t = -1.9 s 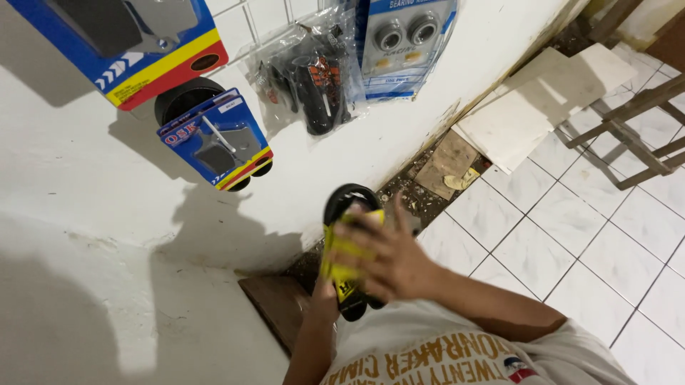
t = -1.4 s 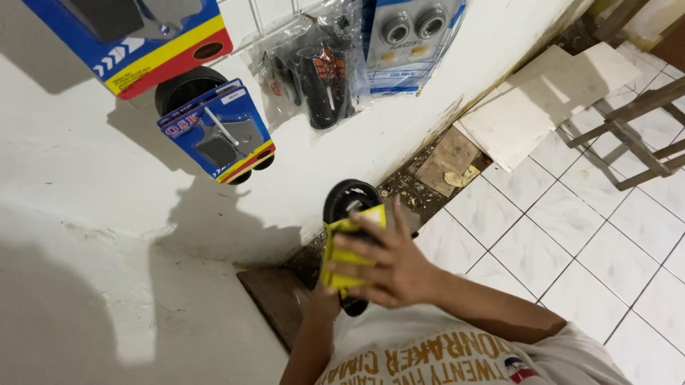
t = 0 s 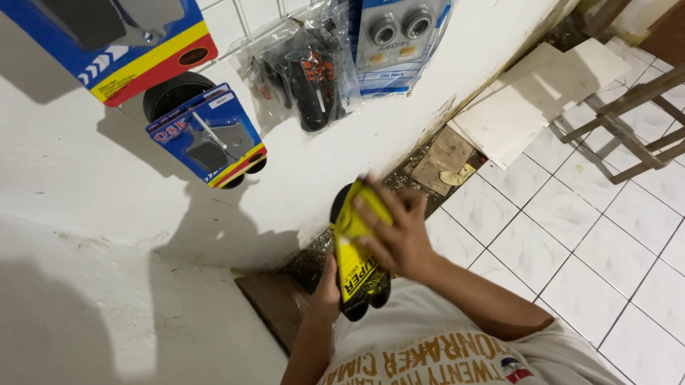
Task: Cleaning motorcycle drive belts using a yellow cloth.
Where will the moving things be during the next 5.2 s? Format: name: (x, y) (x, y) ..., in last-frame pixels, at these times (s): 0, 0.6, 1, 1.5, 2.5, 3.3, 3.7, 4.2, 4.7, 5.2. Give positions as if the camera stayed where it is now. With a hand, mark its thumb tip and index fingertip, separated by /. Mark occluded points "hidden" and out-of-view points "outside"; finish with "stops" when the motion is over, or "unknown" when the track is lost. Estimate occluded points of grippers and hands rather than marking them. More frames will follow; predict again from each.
yellow cloth: (363, 213) (359, 237) (376, 203) (360, 244) (383, 192) (382, 187) (377, 202) (370, 216) (383, 200) (383, 197)
left hand: (330, 254)/(361, 243) (329, 256)/(354, 244) (334, 258)/(355, 243) (336, 258)/(351, 242) (341, 260)/(360, 249) (339, 263)/(353, 245) (333, 261)/(354, 248) (332, 259)/(357, 246) (339, 262)/(361, 250) (341, 263)/(358, 247)
right hand: (361, 235)/(358, 198) (353, 263)/(343, 236) (368, 231)/(360, 201) (358, 263)/(344, 247) (378, 212)/(373, 186) (378, 209)/(375, 183) (377, 219)/(369, 198) (370, 239)/(360, 216) (382, 217)/(375, 196) (386, 218)/(377, 195)

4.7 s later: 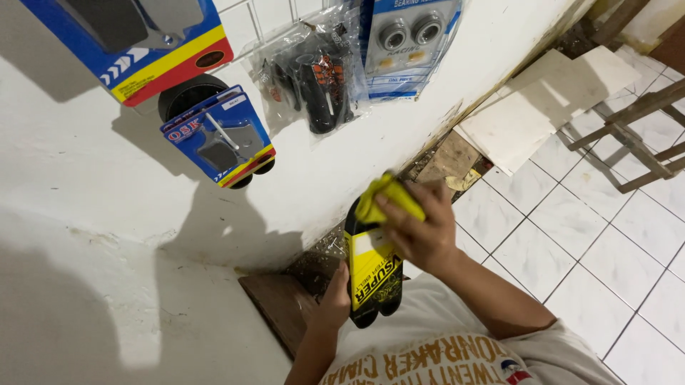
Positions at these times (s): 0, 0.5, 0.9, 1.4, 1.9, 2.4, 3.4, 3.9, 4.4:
black drive belts in yellow sleeves: (374, 262) (372, 262) (375, 263) (372, 262) (354, 257) (374, 263) (362, 260) (374, 265) (356, 243)
yellow cloth: (387, 201) (387, 199) (391, 191) (388, 198) (394, 235) (380, 225) (398, 220) (375, 221) (355, 284)
left hand: (344, 264)/(366, 252) (346, 265)/(362, 249) (351, 266)/(366, 251) (341, 265)/(367, 254) (319, 258)/(352, 243) (347, 267)/(371, 259) (323, 262)/(355, 252) (345, 271)/(357, 254) (326, 256)/(355, 244)
right hand: (386, 219)/(379, 197) (390, 220)/(381, 196) (383, 209)/(382, 191) (388, 223)/(381, 196) (390, 257)/(384, 237) (371, 250)/(370, 235) (394, 241)/(397, 216) (359, 247)/(365, 224) (357, 299)/(345, 294)

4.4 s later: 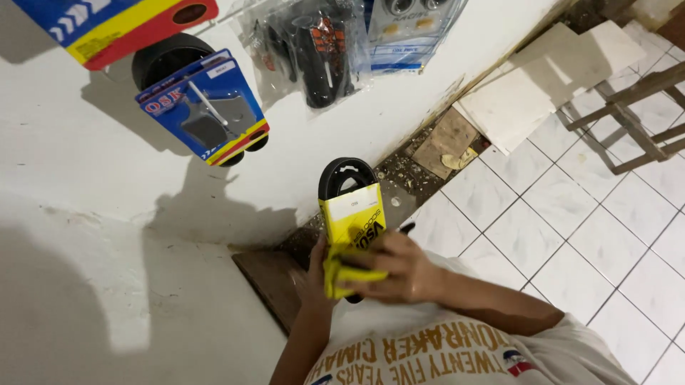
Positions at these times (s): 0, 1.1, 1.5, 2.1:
yellow cloth: (351, 272) (349, 299) (359, 247) (360, 270)
left hand: (321, 239)/(352, 228) (308, 233)/(352, 222) (322, 242)/(350, 228) (312, 238)/(345, 226)
right hand: (353, 287)/(340, 281) (363, 317)/(346, 305) (361, 269)/(344, 253) (370, 290)/(350, 276)

